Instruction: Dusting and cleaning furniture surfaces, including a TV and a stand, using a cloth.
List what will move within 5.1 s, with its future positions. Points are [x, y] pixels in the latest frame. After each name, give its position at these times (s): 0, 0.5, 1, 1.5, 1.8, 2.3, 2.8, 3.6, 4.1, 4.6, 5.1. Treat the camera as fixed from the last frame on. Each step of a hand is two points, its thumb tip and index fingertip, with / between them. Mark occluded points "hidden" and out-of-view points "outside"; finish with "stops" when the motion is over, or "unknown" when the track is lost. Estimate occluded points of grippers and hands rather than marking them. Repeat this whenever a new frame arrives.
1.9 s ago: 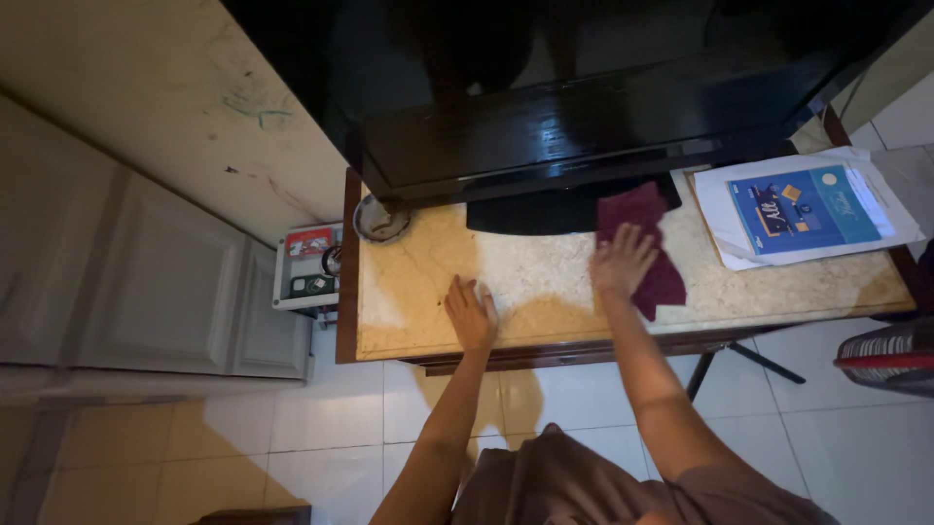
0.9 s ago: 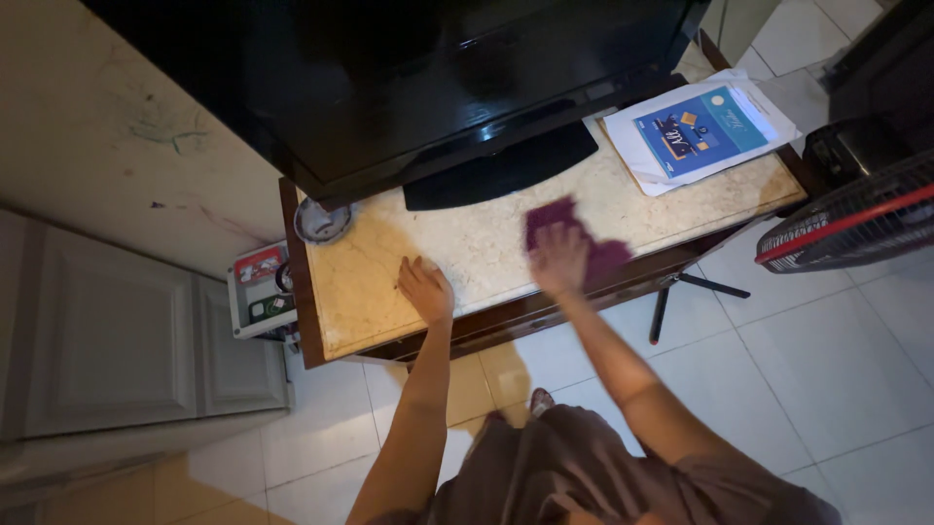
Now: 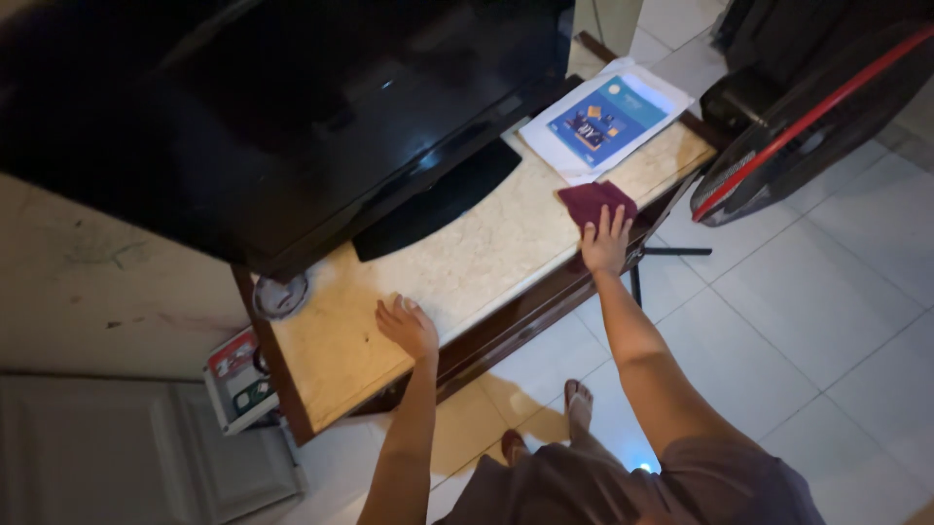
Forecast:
maroon cleaning cloth: [598, 209] [636, 198] [539, 227] [451, 271] [546, 208] [511, 214] [494, 220] outside outside outside outside
left hand: [411, 300]/[395, 293] [419, 296]/[405, 286] [414, 290]/[401, 279] [411, 289]/[398, 281] [422, 283]/[409, 273] [426, 269]/[416, 261] [416, 262]/[405, 255] [181, 38]/[166, 43] [227, 19]/[256, 36] [193, 40]/[199, 30] [171, 30]/[170, 17]
right hand: [587, 222]/[605, 203] [625, 192]/[650, 179] [511, 237]/[530, 211] [426, 306]/[413, 276] [510, 223]/[516, 193] [464, 232]/[463, 208] [504, 202]/[486, 199] outside outside outside outside

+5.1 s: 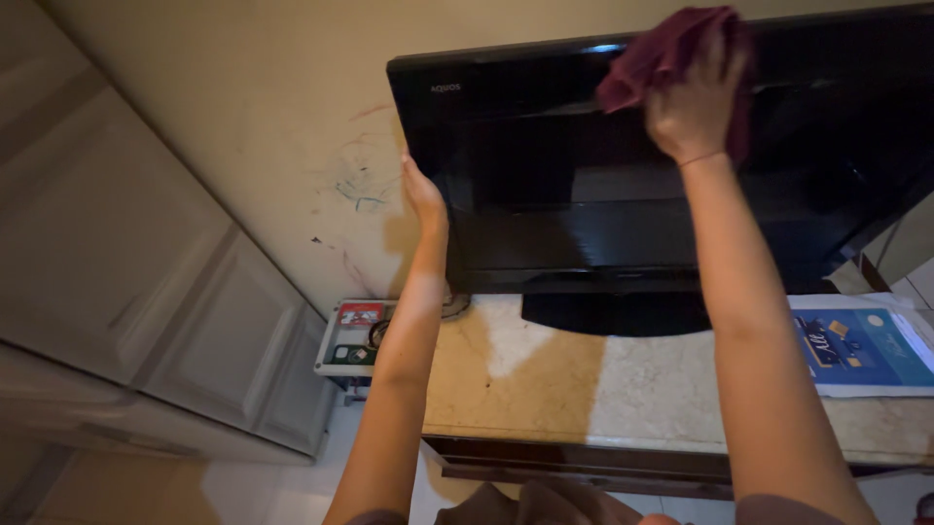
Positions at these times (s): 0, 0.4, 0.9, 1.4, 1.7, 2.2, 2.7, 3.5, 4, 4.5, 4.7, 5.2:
maroon cleaning cloth: [683, 73] [681, 82] [479, 74] [541, 83] [603, 96] [722, 78] [641, 100] [739, 126] [719, 214] [686, 268] [679, 244] [591, 186]
left hand: [404, 157]/[408, 144] [422, 157]/[422, 146] [418, 155]/[422, 144] [417, 142]/[384, 121] [507, 125]/[486, 94] [503, 130]/[489, 99] [498, 125]/[489, 105] [489, 121]/[482, 97] [497, 120]/[486, 98] [506, 121]/[488, 95] [514, 122]/[493, 93] [467, 131]/[459, 104]
right hand: [647, 83]/[662, 47] [621, 79]/[632, 40] [440, 100]/[438, 75] [498, 100]/[506, 76] [558, 109]/[566, 82] [660, 72]/[671, 61] [593, 109]/[605, 87] [717, 119]/[734, 98] [709, 198]/[707, 205] [680, 238]/[665, 241] [659, 218]/[647, 221] [550, 200]/[563, 169]

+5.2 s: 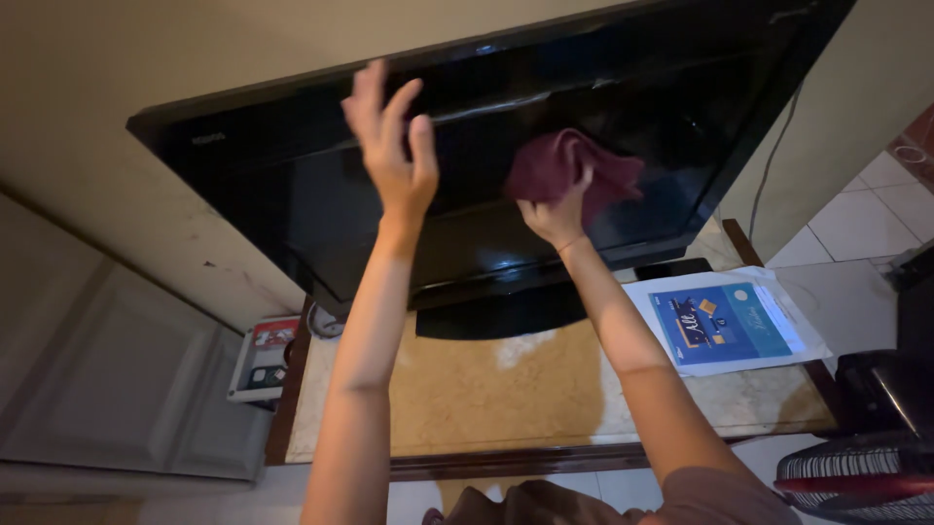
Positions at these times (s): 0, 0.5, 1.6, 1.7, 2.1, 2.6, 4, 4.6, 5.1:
maroon cleaning cloth: [572, 172] [672, 152] [635, 166] [605, 167] [484, 165] [434, 154] [481, 266] [572, 272] [666, 315]
left hand: [418, 115]/[408, 83] [301, 162]/[272, 154] [369, 151]/[366, 130] [370, 154]/[371, 132] [371, 158]/[377, 135] [368, 157]/[394, 140] [393, 156]/[415, 136] [394, 160]/[392, 139] [392, 181]/[394, 158]
right hand: [528, 187]/[542, 153] [620, 139]/[626, 131] [582, 156]/[603, 133] [553, 158]/[569, 134] [458, 185]/[459, 153] [404, 170]/[410, 128] [475, 280]/[466, 265] [583, 290]/[572, 273] [667, 317]/[695, 289]

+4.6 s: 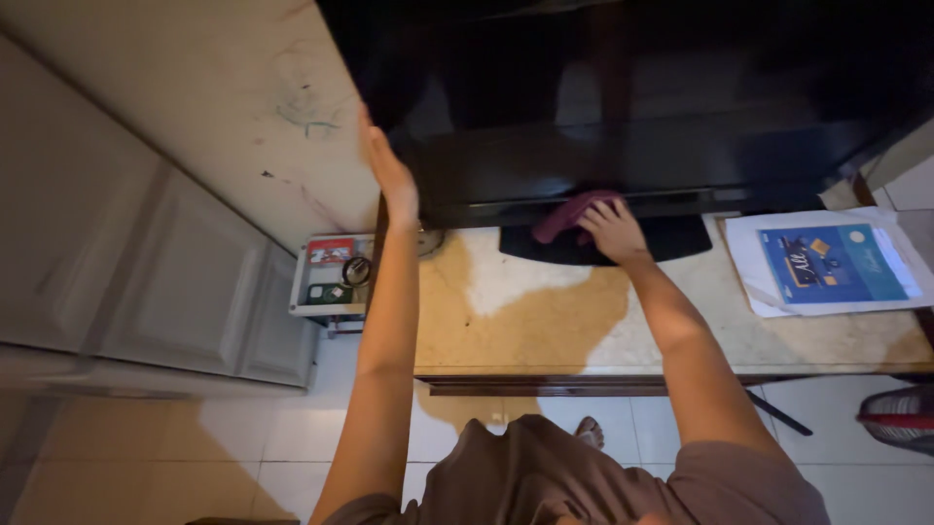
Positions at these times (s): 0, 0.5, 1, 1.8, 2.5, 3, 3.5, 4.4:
maroon cleaning cloth: [579, 216] [686, 243] [601, 264] [524, 271] [645, 267] [603, 267] [582, 270] [644, 319]
left hand: [376, 129]/[366, 104] [378, 154]/[372, 126] [376, 250]/[385, 230] [416, 264]/[436, 259] [372, 260]/[376, 258] [311, 206]/[307, 199] [299, 197]/[308, 183] [320, 192]/[336, 181]
right hand: [593, 232]/[579, 217] [686, 245]/[714, 211] [581, 283]/[594, 259] [513, 283]/[525, 264] [616, 252]/[637, 244] [579, 270]/[584, 268] [546, 269]/[558, 265] [603, 314]/[615, 311]

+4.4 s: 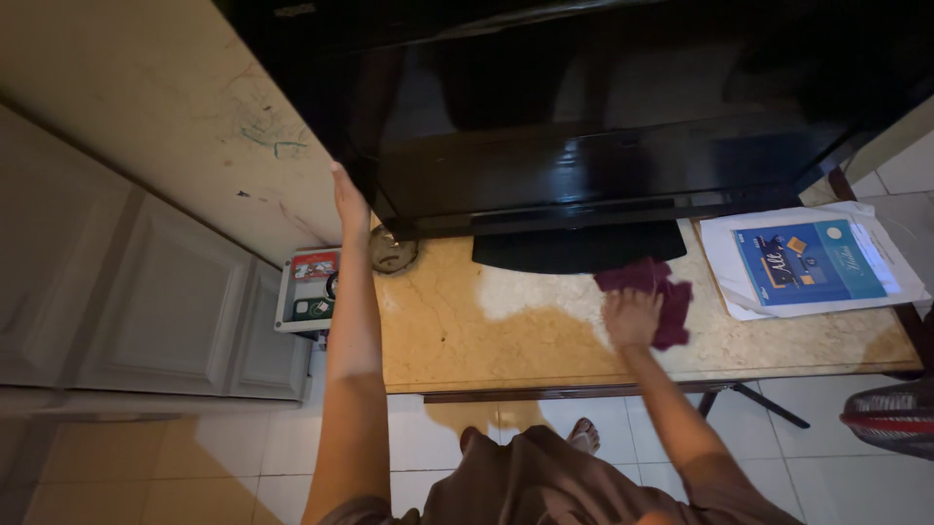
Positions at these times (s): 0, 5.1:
maroon cleaning cloth: [647, 299] [688, 123]
right hand: [607, 294]/[618, 291] [700, 110]/[703, 98]

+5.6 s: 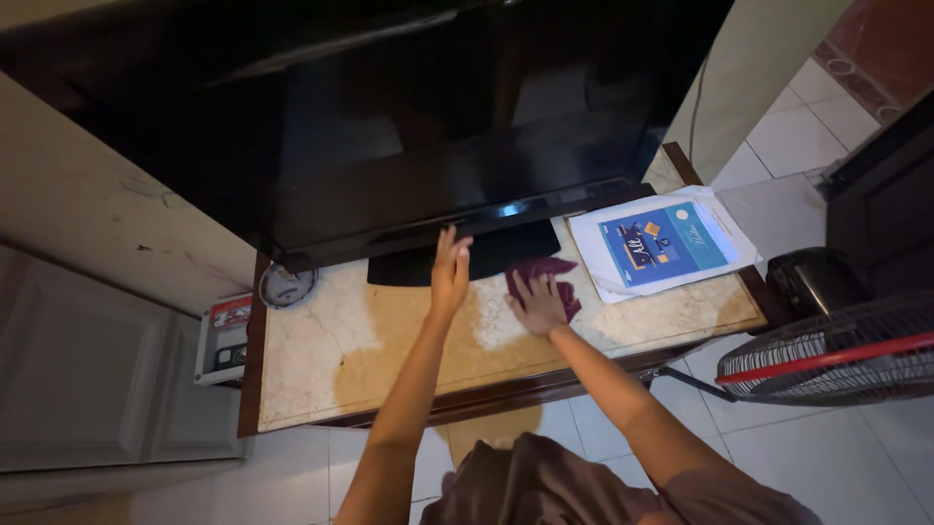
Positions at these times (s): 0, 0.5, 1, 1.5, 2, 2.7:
maroon cleaning cloth: [544, 287] [530, 309] [585, 270] [601, 247] [567, 250] [695, 261]
left hand: [464, 245]/[469, 235] [475, 290]/[480, 281] [474, 303]/[476, 295] [504, 312]/[499, 301] [517, 302]/[506, 289] [526, 310]/[517, 304]
right hand: [506, 297]/[517, 267] [506, 332]/[505, 306] [547, 278]/[559, 258] [581, 269]/[584, 250] [547, 274]/[552, 256] [667, 253]/[685, 249]

